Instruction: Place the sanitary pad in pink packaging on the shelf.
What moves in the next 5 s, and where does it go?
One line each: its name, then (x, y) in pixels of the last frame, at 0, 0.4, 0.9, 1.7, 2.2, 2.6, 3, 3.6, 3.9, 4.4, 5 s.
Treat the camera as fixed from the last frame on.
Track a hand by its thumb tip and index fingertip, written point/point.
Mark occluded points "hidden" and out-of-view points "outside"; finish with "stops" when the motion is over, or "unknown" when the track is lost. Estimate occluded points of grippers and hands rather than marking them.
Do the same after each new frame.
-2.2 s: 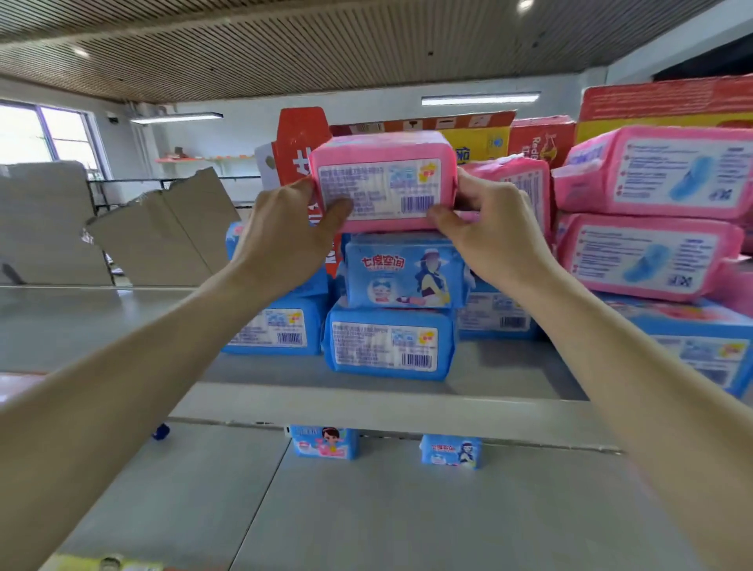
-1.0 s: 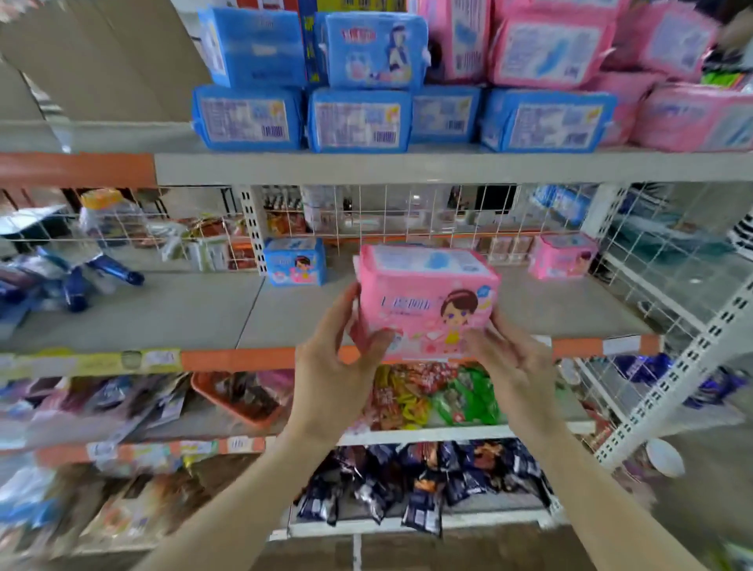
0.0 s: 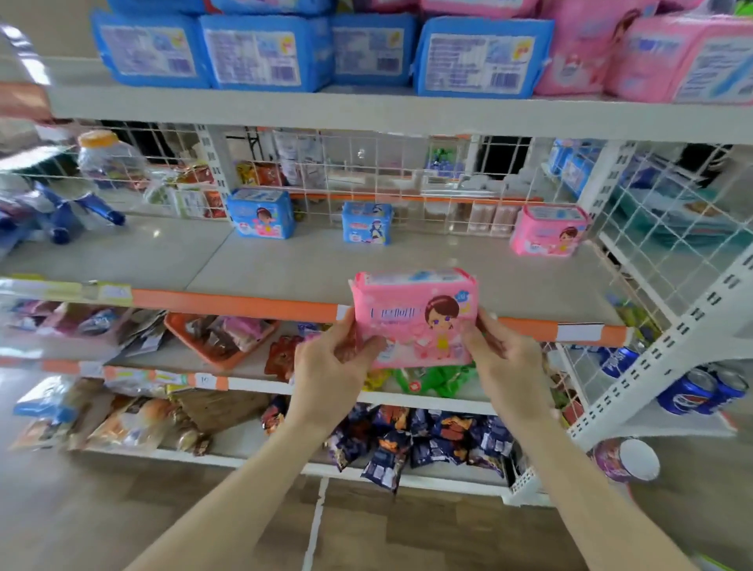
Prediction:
pink sanitary pad pack: (414, 319) (313, 297) (336, 273) (487, 243) (484, 232) (492, 226) (492, 225) (484, 229) stops
left hand: (386, 341)/(378, 309) (281, 307)/(278, 313) (299, 296)/(297, 262) (472, 252)/(462, 244) (472, 241)/(462, 228) (472, 235)/(468, 232) (472, 235)/(469, 228) (467, 235)/(454, 224) (458, 246)/(446, 234) (412, 257)/(408, 236) (414, 273)/(407, 245)
right hand: (461, 321)/(463, 301) (346, 282)/(352, 311) (358, 294)/(359, 285) (499, 260)/(510, 251) (503, 248)/(509, 228) (512, 232)/(530, 236) (511, 235)/(527, 233) (515, 243)/(532, 245) (485, 250)/(500, 229) (429, 251)/(456, 234) (432, 257)/(461, 235)

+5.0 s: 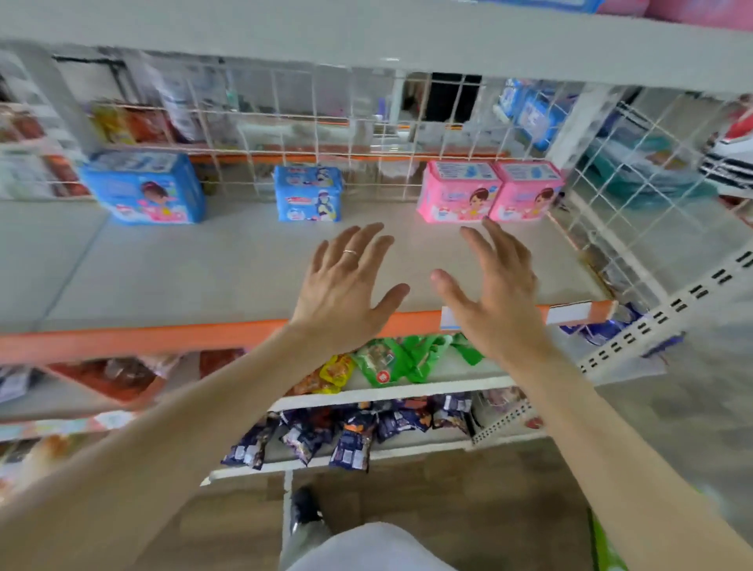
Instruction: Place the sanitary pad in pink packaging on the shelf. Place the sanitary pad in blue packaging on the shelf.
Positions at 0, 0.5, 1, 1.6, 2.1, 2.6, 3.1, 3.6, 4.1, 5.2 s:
small blue sanitary pad pack with girl in hat: hidden outside outside outside outside outside (457, 327) (370, 272) (354, 235) (384, 211)
left hand: (404, 284)/(385, 239) (457, 292)/(413, 201) outside outside outside (326, 5)/outside (402, 299)/(407, 323) (340, 257)/(333, 287) (332, 278)/(314, 248) (354, 225)/(355, 215)
right hand: (438, 267)/(463, 225) (527, 282)/(533, 182) outside outside outside outside (505, 289)/(498, 332) (409, 260)/(404, 268) (388, 265)/(388, 221) (383, 214)/(397, 204)

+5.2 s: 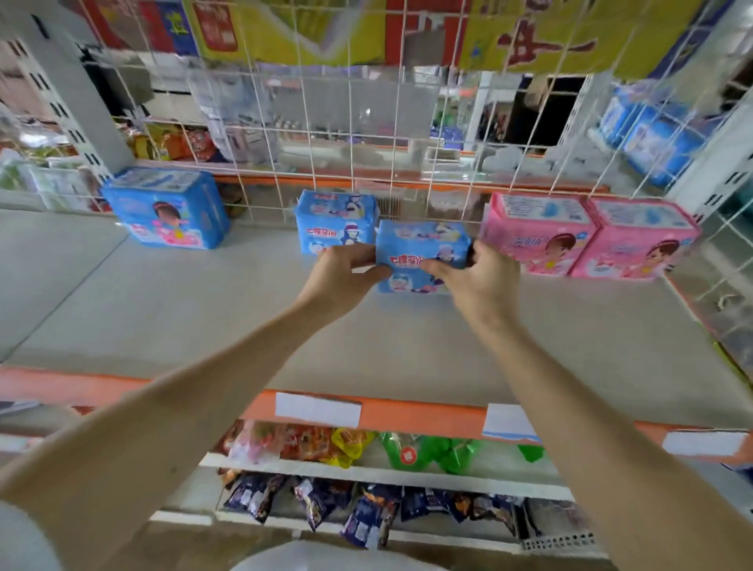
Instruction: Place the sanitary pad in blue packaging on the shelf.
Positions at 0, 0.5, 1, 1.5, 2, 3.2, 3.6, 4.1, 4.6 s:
small blue sanitary pad pack with girl in hat: (422, 255) (419, 235) (408, 227) stops
left hand: (383, 269)/(387, 256) (326, 221)/(312, 238) (330, 236)/(315, 241) (312, 249)/(292, 253) (297, 302)/(304, 257) unknown
right hand: (420, 259)/(443, 247) (424, 241)/(448, 235) (419, 233)/(432, 234) (416, 270)/(451, 236) (363, 292)/(393, 244) unknown

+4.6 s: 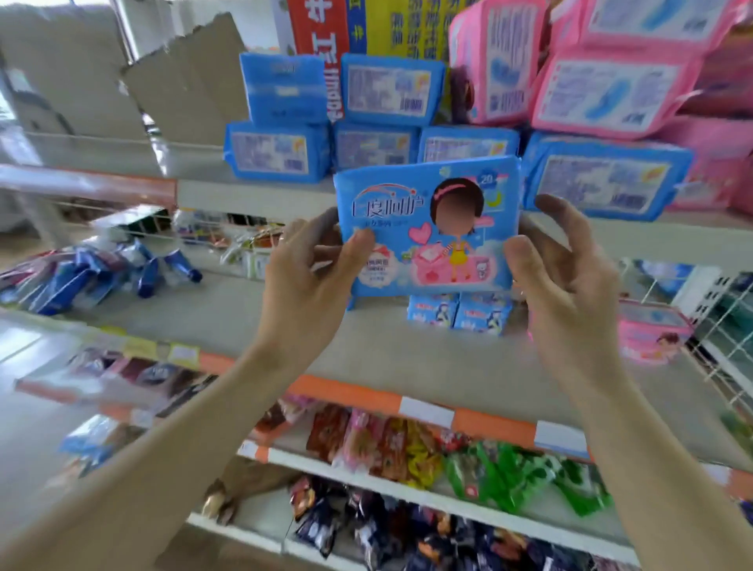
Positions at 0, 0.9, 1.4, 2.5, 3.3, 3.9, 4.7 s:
large blue sanitary pad pack with cartoon girl: (428, 228) (374, 393) (313, 393) (335, 410) (447, 405) (302, 382) (332, 343)
left hand: (367, 231)/(370, 212) (331, 425)/(312, 370) (258, 363)/(267, 376) (302, 410)/(320, 419) (398, 451)/(365, 407) (261, 382)/(265, 377) (297, 373)/(297, 328)
right hand: (513, 243)/(531, 203) (413, 451)/(429, 399) (384, 393)/(364, 402) (400, 416)/(385, 389) (513, 446)/(529, 387) (362, 378)/(354, 373) (360, 385)/(374, 347)

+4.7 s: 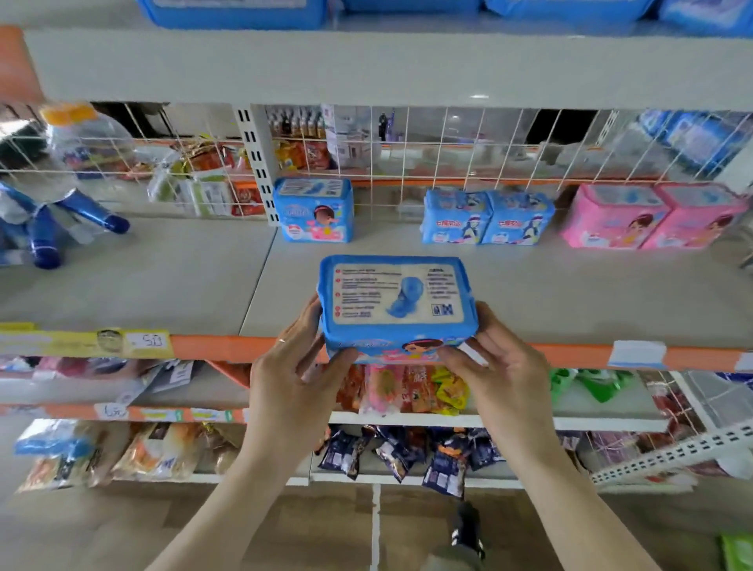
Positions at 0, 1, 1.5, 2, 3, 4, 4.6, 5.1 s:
large blue sanitary pad pack with cartoon girl: (397, 307) (398, 246) (386, 220) (390, 215) (390, 211) (391, 208) (397, 216) (397, 216)
left hand: (351, 356)/(338, 294) (367, 255)/(369, 244) (303, 233)/(294, 239) (318, 234)/(270, 215) (462, 248)/(460, 214) (330, 212)/(317, 189) (329, 226)/(326, 196) (353, 265)/(350, 230)
right hand: (441, 353)/(455, 301) (413, 270)/(440, 239) (395, 229)/(413, 220) (406, 226)/(418, 237) (507, 241)/(519, 207) (367, 218)/(374, 188) (359, 219)/(372, 182) (373, 252)/(398, 212)

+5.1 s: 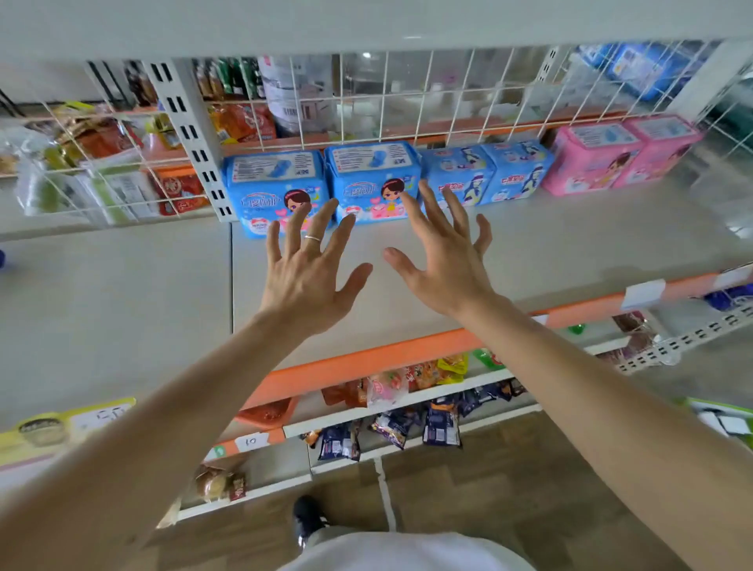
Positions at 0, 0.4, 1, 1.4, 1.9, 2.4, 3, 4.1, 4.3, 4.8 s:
large blue sanitary pad pack with cartoon girl: hidden hidden hidden hidden hidden hidden outside (530, 318) (466, 342) (418, 374)
left hand: (366, 264)/(347, 218) (546, 283)/(503, 225) outside unknown
right hand: (387, 243)/(406, 188) (607, 256)/(606, 188) outside unknown

